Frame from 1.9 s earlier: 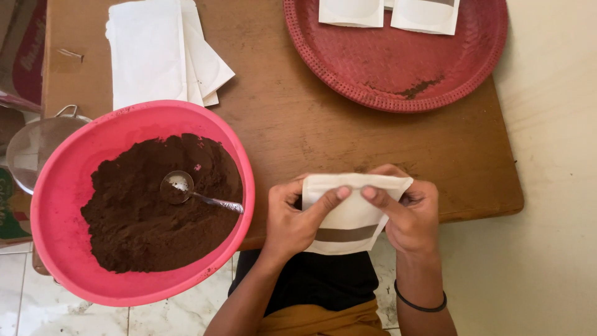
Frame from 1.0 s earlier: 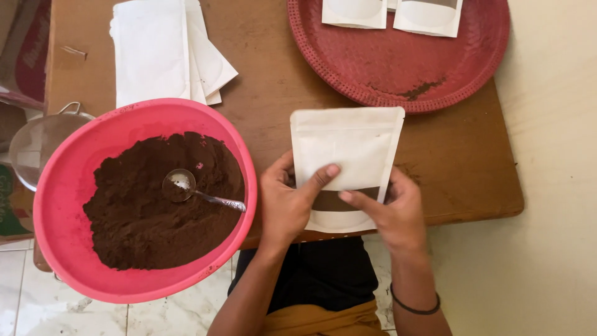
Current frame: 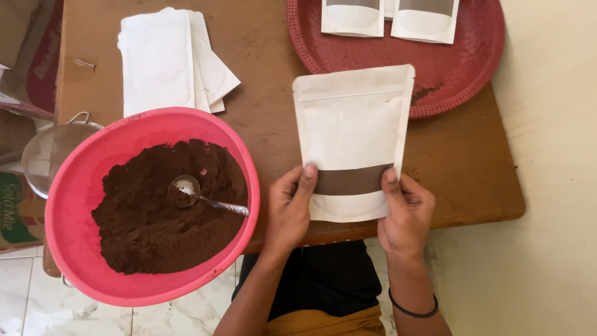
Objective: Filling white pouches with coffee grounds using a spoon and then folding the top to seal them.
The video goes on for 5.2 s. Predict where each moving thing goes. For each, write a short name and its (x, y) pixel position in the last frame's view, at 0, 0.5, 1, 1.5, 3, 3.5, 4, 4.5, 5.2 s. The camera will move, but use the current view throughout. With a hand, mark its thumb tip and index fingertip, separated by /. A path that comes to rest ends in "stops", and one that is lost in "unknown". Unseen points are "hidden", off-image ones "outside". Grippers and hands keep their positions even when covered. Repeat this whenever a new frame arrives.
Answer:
filled white pouch with window: (353, 143) (338, 132) (350, 119) (334, 119) (352, 163) (360, 190) (343, 174) (350, 185) (342, 210)
left hand: (316, 167)/(327, 170) (314, 176)/(318, 190) (340, 189)/(330, 181) (334, 203)/(321, 146) (356, 236)/(340, 200) (344, 241)/(327, 242) (336, 204)/(340, 196) (350, 209)/(337, 199) (318, 189)/(323, 201)
right hand: (390, 177)/(382, 179) (365, 187)/(370, 183) (348, 194)/(361, 173) (355, 201)/(362, 181) (348, 214)/(354, 199) (344, 252)/(361, 212) (367, 201)/(360, 193) (354, 197)/(359, 193) (353, 195)/(359, 202)

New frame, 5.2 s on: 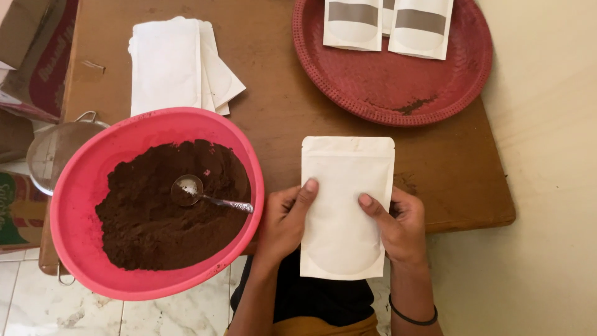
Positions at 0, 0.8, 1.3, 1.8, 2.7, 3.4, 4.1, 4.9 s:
filled white pouch with window: (345, 207) (346, 237) (335, 246) (338, 249) (344, 233) (351, 228) (357, 224) (369, 181)
left hand: (323, 188)/(327, 199) (352, 202)/(336, 216) (328, 191)/(322, 201) (327, 184)/(323, 181) (354, 209)/(345, 208) (346, 205)/(337, 201) (330, 195)/(320, 197) (322, 128)/(346, 121)
right hand: (357, 192)/(362, 200) (354, 206)/(366, 196) (345, 223)/(349, 215) (346, 219)/(351, 221) (354, 207)/(362, 206) (369, 205)/(380, 198) (393, 199)/(397, 197) (414, 242)/(404, 216)

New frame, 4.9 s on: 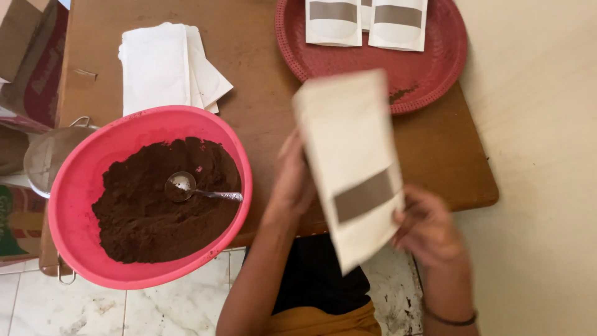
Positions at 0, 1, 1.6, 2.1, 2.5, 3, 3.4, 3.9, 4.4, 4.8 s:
filled white pouch with window: (353, 168) (313, 9) (319, 15) stops
pink bowl of coffee grounds: (151, 197) (151, 197) (151, 197) (151, 197) (151, 197) (151, 197) (151, 197) (172, 198) (299, 167) (309, 164)
round red woven tray: (371, 39) (371, 39) (371, 39) (373, 40) (370, 26) (369, 32) stops
left hand: (303, 118)/(327, 111) (326, 35)/(311, 32) (336, 49)/(324, 42) (336, 110)/(328, 55) (353, 101)/(335, 64) (359, 110)/(347, 65) (222, 217)/(197, 181) (111, 255)/(26, 241) (231, 213)/(195, 181) (211, 178)/(191, 148)
right hand: (397, 222)/(386, 198) (346, 36)/(350, 20) (347, 45)/(349, 31) (387, 118)/(389, 100) (403, 105)/(402, 89) (364, 112)/(361, 91) (259, 155)/(255, 130) (246, 170)/(244, 145) (367, 148)/(367, 126) (337, 121)/(349, 82)

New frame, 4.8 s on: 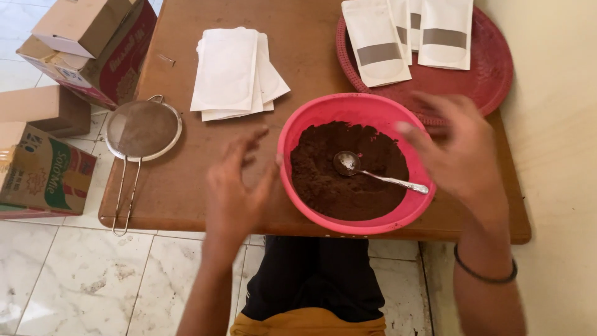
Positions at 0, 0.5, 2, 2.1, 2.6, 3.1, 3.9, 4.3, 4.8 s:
empty white paper pouch: (225, 70) (224, 65) (86, 197) (86, 197) (119, 199) (223, 168) (284, 173) (287, 167) (281, 168)
left hand: (278, 156)/(266, 128) (233, 86)/(197, 66) (64, 224)/(76, 246) (63, 228)/(79, 220) (87, 224)/(68, 197) (266, 210)/(158, 144) (305, 213)/(292, 142) (311, 208)/(299, 138) (313, 208)/(300, 131)
right hand: (396, 126)/(410, 96) (268, 95)/(263, 95) (143, 199)/(109, 105) (158, 223)/(121, 122) (177, 197)/(181, 161) (251, 206)/(264, 203) (346, 176)/(358, 175) (357, 171)/(361, 174) (329, 187)/(321, 150)

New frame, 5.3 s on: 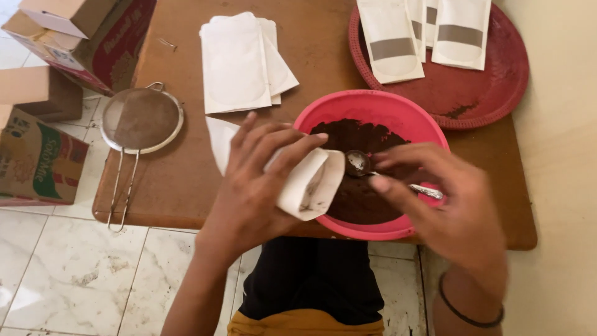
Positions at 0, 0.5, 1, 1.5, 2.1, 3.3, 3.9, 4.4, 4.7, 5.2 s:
empty white paper pouch: (275, 168) (276, 151) (268, 147) (268, 149) (272, 156) (288, 144) (299, 141) (348, 130) (420, 95) (394, 86)
metal spoon: (389, 179) (391, 179) (380, 167) (411, 144) (397, 173) (444, 142) (434, 140) (464, 123) (515, 110) (456, 122)
left hand: (334, 214)/(319, 139) (318, 190)/(296, 122) (320, 179)/(307, 116) (320, 174)/(310, 117) (320, 177)/(302, 124) (344, 175)/(353, 113) (354, 176)/(366, 112) (402, 176)/(414, 88) (449, 149)/(456, 28) (433, 132)/(405, 3)
right hand: (375, 185)/(378, 166) (422, 194)/(431, 189) (386, 174)/(381, 165) (422, 158)/(415, 151) (413, 165)/(409, 168) (487, 119)/(479, 129) (476, 114)/(466, 125) (510, 98)/(500, 106) (578, 95)/(564, 103) (494, 181)/(487, 157)

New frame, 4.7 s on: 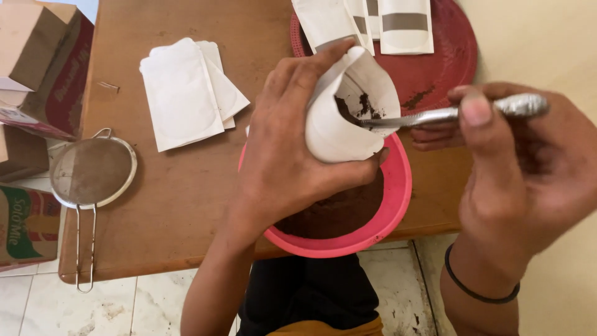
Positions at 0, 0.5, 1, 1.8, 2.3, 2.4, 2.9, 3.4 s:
empty white paper pouch: (331, 117) (293, 118) (290, 123) (225, 167) (214, 219) (216, 223) stops
metal spoon: (424, 119) (354, 150) (355, 155) (361, 153) (361, 156) (363, 167) (376, 190) (364, 189)
left hand: (375, 164)/(346, 47) (348, 155)/(275, 38) (342, 159)/(265, 45) (271, 208)/(214, 102) (277, 253)/(262, 167) (279, 253)/(267, 170) (297, 241)/(275, 173) (299, 244)/(277, 173)
right hand: (474, 99)/(469, 105) (397, 210)/(384, 187) (431, 236)/(399, 213) (386, 177)/(380, 172) (378, 178)/(365, 170) (381, 183)/(369, 175) (394, 186)/(394, 185) (372, 179)/(368, 177)

